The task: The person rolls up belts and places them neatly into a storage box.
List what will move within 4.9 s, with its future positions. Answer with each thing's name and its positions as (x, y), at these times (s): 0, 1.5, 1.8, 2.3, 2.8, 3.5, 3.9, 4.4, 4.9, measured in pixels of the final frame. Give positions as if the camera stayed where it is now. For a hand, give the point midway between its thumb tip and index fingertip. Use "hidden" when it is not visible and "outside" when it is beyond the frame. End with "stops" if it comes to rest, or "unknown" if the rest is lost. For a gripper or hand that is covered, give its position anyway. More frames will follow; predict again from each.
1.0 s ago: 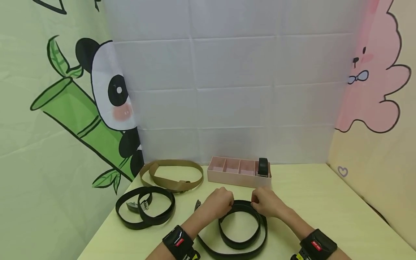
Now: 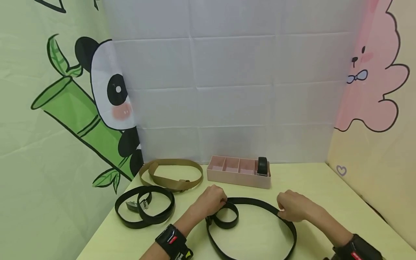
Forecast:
black belt with metal buckle: (246, 227) (240, 221) (239, 219) (236, 219) (238, 219) (241, 219) (245, 221) (241, 224) (241, 224)
left hand: (218, 203) (221, 201) (222, 201) (225, 202) (227, 202) (207, 216) (196, 222) (220, 195) (222, 207)
right hand: (275, 214) (254, 211) (241, 205) (231, 202) (236, 204) (242, 205) (248, 208) (242, 213) (241, 213)

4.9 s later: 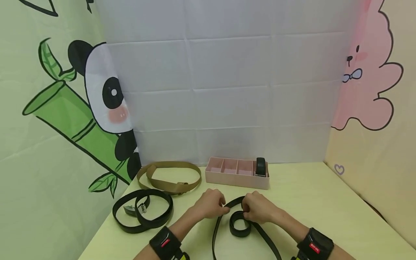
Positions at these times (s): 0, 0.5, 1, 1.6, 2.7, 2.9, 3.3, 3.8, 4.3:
left hand: (221, 209) (201, 223) (219, 200) (211, 216) (217, 202) (217, 202) (226, 217) stops
right hand: (240, 215) (239, 215) (237, 216) (236, 217) (233, 218) (233, 219) (234, 219) (233, 215) (235, 196)

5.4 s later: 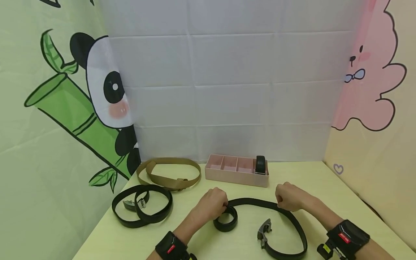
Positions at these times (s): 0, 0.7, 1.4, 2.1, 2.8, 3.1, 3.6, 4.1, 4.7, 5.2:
black belt with metal buckle: (247, 220) (236, 221) (238, 221) (239, 221) (237, 220) (238, 220) (235, 220) (233, 222) (232, 222) (226, 224)
right hand: (273, 206) (225, 199) (240, 202) (239, 204) (252, 238) (242, 249) (204, 249) (259, 244) (271, 246) (232, 251)

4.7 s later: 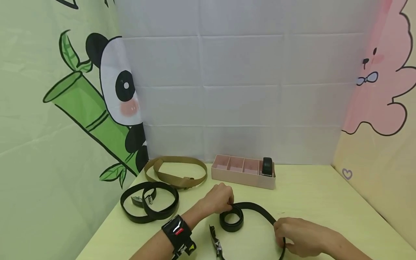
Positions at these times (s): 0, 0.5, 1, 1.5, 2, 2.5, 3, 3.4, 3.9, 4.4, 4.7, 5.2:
black belt with metal buckle: (238, 222) (232, 224) (228, 223) (231, 224) (234, 228) (236, 230) stops
left hand: (225, 206) (225, 207) (225, 207) (229, 210) (234, 212) (234, 214) (199, 204) (191, 208) (232, 201) (217, 217) (213, 227) (210, 213)
right hand: (277, 248) (237, 251) (231, 233) (239, 241) (240, 221) (238, 217) (241, 218) (240, 220) (233, 225) (232, 224) (232, 225) (234, 227)

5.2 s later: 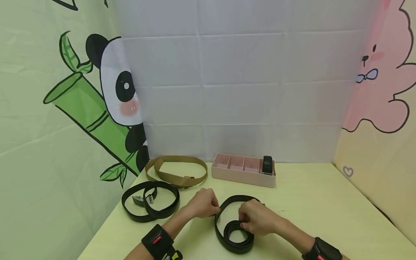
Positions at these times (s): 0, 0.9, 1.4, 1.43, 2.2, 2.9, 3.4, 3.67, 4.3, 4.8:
black belt with metal buckle: (237, 230) (237, 234) (236, 233) (236, 233) (238, 230) (241, 226) (239, 220) (238, 219) (234, 222) (233, 222)
left hand: (210, 212) (221, 218) (211, 221) (212, 220) (226, 218) (225, 217) (222, 209) stops
right hand: (235, 225) (234, 225) (236, 225) (236, 225) (235, 221) (257, 212) (267, 219) (264, 222) (235, 244) (227, 244)

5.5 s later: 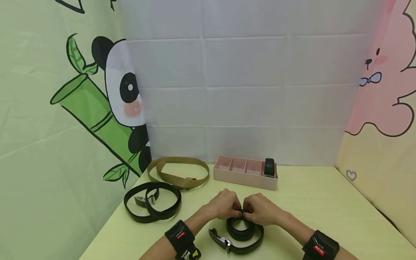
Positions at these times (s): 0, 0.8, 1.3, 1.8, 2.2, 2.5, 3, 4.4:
left hand: (234, 214) (216, 241) (207, 219) (221, 209) (218, 210) (216, 220) (216, 218) (226, 221)
right hand: (237, 214) (237, 215) (242, 218) (242, 220) stops

